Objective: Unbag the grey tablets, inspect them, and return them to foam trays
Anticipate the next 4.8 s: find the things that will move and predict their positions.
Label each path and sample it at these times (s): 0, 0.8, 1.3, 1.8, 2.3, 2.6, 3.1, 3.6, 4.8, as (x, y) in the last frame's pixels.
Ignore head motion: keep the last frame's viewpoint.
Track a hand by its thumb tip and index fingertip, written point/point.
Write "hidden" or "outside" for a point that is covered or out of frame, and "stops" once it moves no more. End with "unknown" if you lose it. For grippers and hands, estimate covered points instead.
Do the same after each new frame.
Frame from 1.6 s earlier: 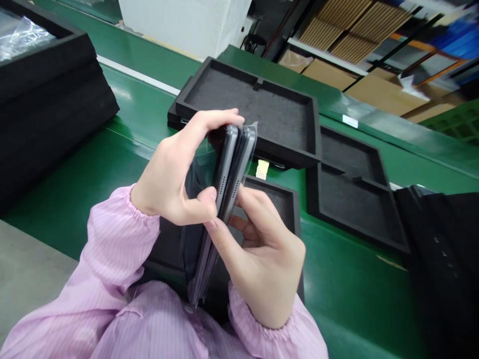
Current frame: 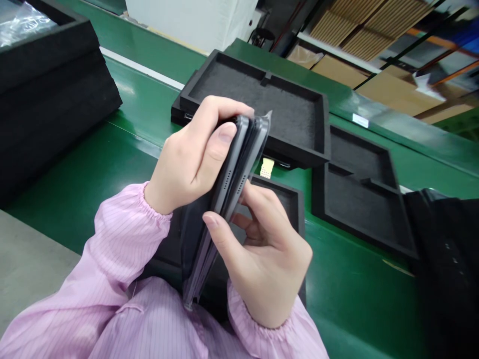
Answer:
grey tablet: (213, 207) (217, 214) (223, 249) (222, 247) (210, 236) (214, 232) (213, 226) (218, 232) (206, 231)
grey tablet: (232, 203) (236, 212) (235, 251) (237, 249) (229, 235) (226, 231) (225, 225) (232, 231) (236, 232)
yellow sticker sheet: (266, 169) (266, 169) (266, 169) (266, 169) (297, 162) (311, 165) (292, 172) (277, 165) (271, 160)
left hand: (228, 124)/(253, 118) (235, 133)/(254, 120) (224, 167)/(233, 153) (210, 145)/(238, 143) (214, 134)/(233, 134) (202, 131)/(225, 133) (200, 134)/(221, 131) (213, 133)/(235, 136) (233, 140)/(237, 133)
right hand: (209, 211)/(224, 174) (214, 218)/(227, 182) (223, 246)/(212, 213) (268, 165)/(271, 165) (264, 163)/(264, 162) (267, 171)/(267, 161) (267, 169)/(267, 163) (268, 163)/(269, 165) (244, 203)/(259, 233)

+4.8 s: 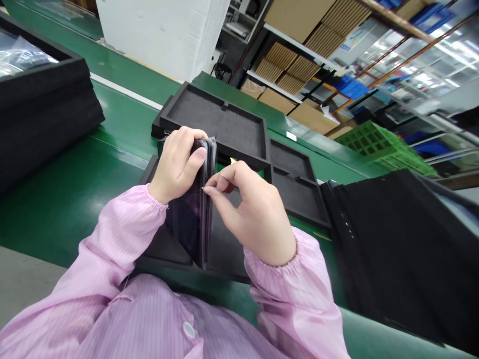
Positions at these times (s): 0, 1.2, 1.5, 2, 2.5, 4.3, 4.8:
grey tablet: (192, 207) (187, 199) (188, 194) (189, 205) (180, 216) (244, 133) (244, 133)
grey tablet: (210, 204) (216, 194) (225, 192) (219, 183) hidden hidden hidden
left hand: (203, 150)/(206, 146) (209, 152)/(209, 144) (222, 166)/(223, 155) (217, 167)/(202, 174) unknown
right hand: (212, 185)/(219, 197) (209, 215)/(217, 203) (204, 215)/(229, 198) (210, 235)/(239, 213) (210, 250)/(215, 247) (194, 202)/(198, 190) (206, 225)/(206, 232)

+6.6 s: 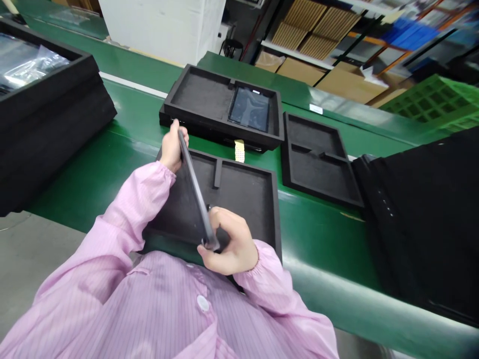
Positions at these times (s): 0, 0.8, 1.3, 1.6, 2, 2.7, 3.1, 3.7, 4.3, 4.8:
grey tablet: (196, 191) (198, 173) (202, 185) (206, 192) (208, 203) (208, 204) (204, 204) (199, 170) stops
clear plastic film: (199, 191) (203, 182) (205, 185) (210, 192) (212, 201) (211, 203) (206, 204) (200, 168) (154, 179) (137, 162)
right hand: (200, 244)/(217, 241) (210, 221)/(212, 230) (209, 234)/(209, 239) (209, 237)/(208, 242) (208, 240)/(209, 246) (207, 241)/(209, 245) (203, 229)/(202, 224) (225, 177)/(222, 178) (145, 232)/(145, 240) (172, 210)/(175, 214)

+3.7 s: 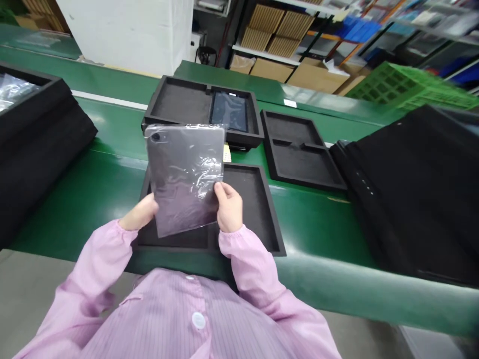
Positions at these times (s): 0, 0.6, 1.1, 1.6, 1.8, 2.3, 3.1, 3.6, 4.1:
grey tablet: (186, 179) (190, 178) (187, 178) (189, 185) (226, 190) (241, 202) (275, 221) (351, 150) (312, 155)
black foam tray: (210, 209) (210, 209) (210, 209) (210, 209) (210, 209) (208, 208) (229, 208) (349, 119) (308, 143)
clear plastic film: (187, 177) (142, 196) (119, 187) (189, 184) (226, 190) (241, 202) (275, 221) (351, 150) (312, 155)
left hand: (169, 197)/(177, 187) (177, 214)/(179, 201) (172, 214)/(174, 203) (177, 215)/(178, 200) (187, 225)/(190, 206) (152, 206)/(146, 198) (153, 190)/(138, 170) (221, 172)/(220, 162) (217, 170)/(216, 163)
right hand: (213, 182)/(210, 183) (138, 254)/(138, 262) (160, 227)/(165, 230) (207, 219)/(207, 208) (242, 220)/(245, 212) (248, 239)/(227, 229) (296, 235)/(290, 229) (364, 170)/(350, 166) (318, 163)/(314, 167)

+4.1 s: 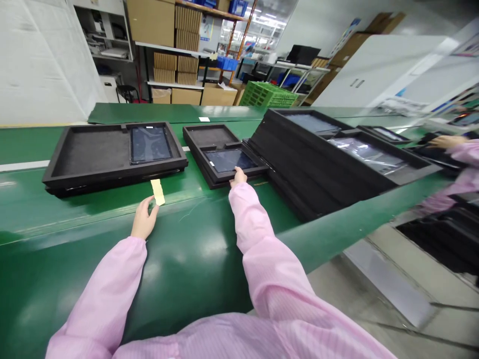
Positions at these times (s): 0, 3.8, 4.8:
grey tablet: (231, 160) (215, 167) (215, 167)
black foam tray: (223, 153) (209, 158) (209, 158)
black foam tray: hidden (68, 285) (177, 256)
grey tablet with white label: hidden outside (126, 269)
grey tablet with white label: hidden (138, 275) (214, 240)
clear plastic film: (231, 160) (215, 167) (215, 167)
clear plastic film: hidden outside (129, 266)
left hand: (156, 206)/(155, 197) outside outside/(46, 357)
right hand: (234, 166)/(234, 169) (114, 212)/(114, 212) (160, 208)/(165, 201)

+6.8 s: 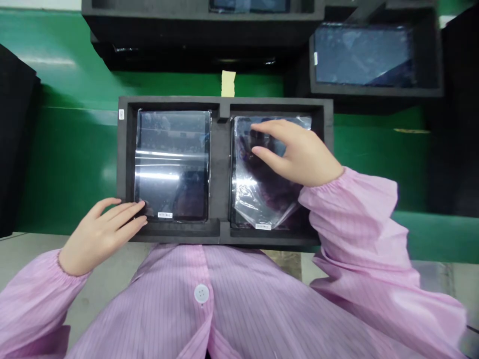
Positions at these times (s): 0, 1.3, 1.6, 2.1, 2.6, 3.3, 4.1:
clear plastic film: (173, 165) (174, 170) (171, 165) (107, 260) (90, 279) (130, 220) (174, 170)
left hand: (133, 220)/(149, 220) (143, 222)/(149, 215) (150, 230)/(152, 221) (145, 230)/(149, 219) (143, 230)/(150, 223) (140, 220)/(149, 224) (237, 234)/(237, 216)
right hand: (256, 147)/(246, 128) (202, 192)/(190, 186) (193, 177)/(184, 183) (170, 269)/(186, 268) (158, 270)/(180, 268) (166, 235)/(182, 234) (315, 186)/(312, 186)

